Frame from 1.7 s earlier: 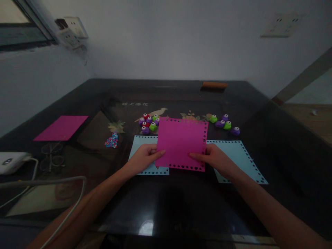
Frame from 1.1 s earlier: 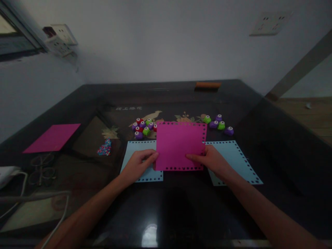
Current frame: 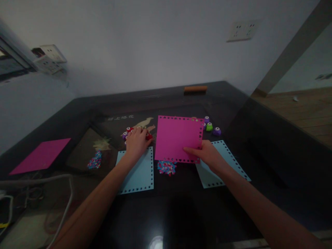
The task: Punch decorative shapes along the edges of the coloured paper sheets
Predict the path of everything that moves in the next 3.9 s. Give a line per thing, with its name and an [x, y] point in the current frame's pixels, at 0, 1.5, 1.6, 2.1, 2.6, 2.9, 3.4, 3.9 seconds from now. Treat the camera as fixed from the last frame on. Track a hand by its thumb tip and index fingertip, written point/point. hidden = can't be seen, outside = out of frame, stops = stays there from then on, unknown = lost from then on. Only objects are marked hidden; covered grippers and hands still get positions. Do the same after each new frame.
pink sheet with punched border: [179, 139] [186, 131] [186, 132] [187, 130] [186, 129] [185, 130] [182, 135] [181, 135]
red craft punch: [149, 137] [153, 150] [153, 152] [157, 155] stops
left hand: [151, 138]/[149, 134] [158, 155]/[156, 147] [157, 154]/[157, 147] [162, 159]/[161, 154] [162, 160]/[160, 154] [162, 160]/[161, 154] [161, 158]/[160, 155] [160, 156]/[160, 154]
right hand: [183, 149]/[182, 146] [186, 142]/[186, 139] [186, 142]/[186, 140] [186, 142]/[186, 139] [184, 144]/[185, 141] [184, 144]/[185, 141] [182, 147]/[181, 145] [182, 148]/[182, 147]

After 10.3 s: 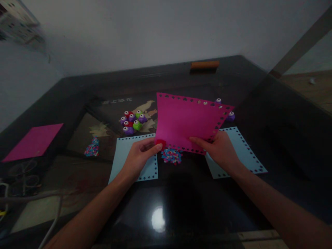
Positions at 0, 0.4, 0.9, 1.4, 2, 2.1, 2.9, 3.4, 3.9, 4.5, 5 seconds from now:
pink sheet with punched border: [189, 123] [189, 123] [191, 123] [198, 132] [210, 125] [210, 124] [213, 121] [206, 126] [201, 136] [229, 160] [229, 159]
red craft punch: [160, 145] [160, 144] [164, 148] [171, 153] [168, 157] [168, 157] [164, 149] [161, 145] [161, 141] [194, 117] [210, 115]
left hand: [164, 145]/[165, 141] [164, 145]/[165, 141] [167, 148]/[170, 143] [174, 156]/[174, 151] [170, 161]/[173, 152] [170, 161]/[174, 152] [167, 152]/[168, 143] [163, 143]/[166, 139] [167, 146]/[166, 136] [197, 119]/[196, 116] [212, 119]/[215, 115]
right hand: [190, 138]/[188, 134] [189, 138]/[188, 134] [192, 139]/[191, 134] [198, 145]/[197, 144] [206, 141]/[207, 138] [207, 141]/[207, 137] [211, 137]/[208, 137] [212, 135]/[212, 128] [219, 137]/[214, 130] [251, 146]/[242, 142] [247, 144]/[239, 145]

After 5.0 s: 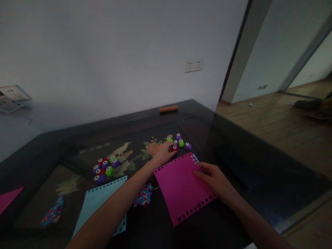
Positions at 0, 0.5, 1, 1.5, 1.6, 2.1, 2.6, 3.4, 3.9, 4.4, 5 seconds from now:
pink sheet with punched border: [184, 187] [185, 181] [195, 170] [191, 176] [190, 177] stops
left hand: [175, 151]/[177, 147] [174, 148]/[176, 143] [156, 176]/[162, 171] [172, 200]/[178, 191] [172, 200]/[177, 188] [173, 199]/[176, 186] [173, 200]/[177, 184] [173, 200]/[177, 184] [173, 200]/[176, 185] [173, 200]/[176, 184] [173, 199]/[179, 184]
right hand: [192, 170]/[191, 171] [194, 167]/[193, 167] [203, 162]/[204, 159] [197, 166]/[201, 159] [196, 166]/[200, 160] [195, 167]/[199, 160] [195, 169]/[198, 162] [196, 169]/[198, 162] [200, 167]/[201, 159] [200, 167]/[199, 164] [196, 165]/[200, 163]

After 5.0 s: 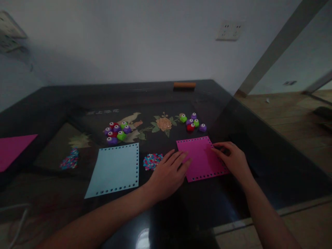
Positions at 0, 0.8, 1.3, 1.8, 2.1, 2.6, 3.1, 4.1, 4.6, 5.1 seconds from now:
light blue sheet with punched border: [116, 168] [116, 168] [116, 168] [116, 168] [116, 168] [115, 168] [110, 166] [123, 152] [126, 160] [133, 177]
left hand: [185, 172]/[192, 160] [109, 154]/[112, 148] [112, 165]/[113, 147] [113, 166]/[112, 147] [112, 166]/[111, 147] [107, 155]/[104, 147] [99, 147]/[98, 147] [115, 166]/[111, 173] [118, 175]/[118, 176] [116, 192]/[122, 185]
right hand: [212, 147]/[213, 146] [176, 153]/[174, 150] [133, 157]/[133, 142] [134, 158]/[133, 146] [134, 157]/[133, 145] [134, 157]/[131, 145] [132, 149]/[133, 146] [139, 130]/[142, 129] [139, 132]/[142, 134] [133, 126]/[135, 131]

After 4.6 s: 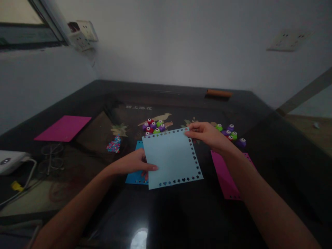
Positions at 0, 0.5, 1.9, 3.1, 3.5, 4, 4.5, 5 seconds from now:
light blue sheet with punched border: [171, 158] [177, 175] [177, 174] [175, 134] [175, 133] [175, 132] [174, 131] [175, 135]
green craft punch: [157, 131] [157, 131] [184, 130] [200, 161] [198, 162] [198, 162] [198, 162] [196, 164]
left hand: [158, 170]/[155, 170] [159, 186]/[161, 181] [160, 185]/[162, 178] [179, 152]/[174, 158] [179, 153]/[175, 160] [179, 153]/[173, 160] [179, 153]/[174, 160] [180, 157]/[176, 165]
right hand: [184, 133]/[186, 135] [173, 126]/[172, 131] [182, 135]/[182, 127] [199, 164]/[196, 156] [197, 165]/[194, 158] [197, 166]/[195, 158] [196, 167]/[195, 159] [193, 171]/[192, 160]

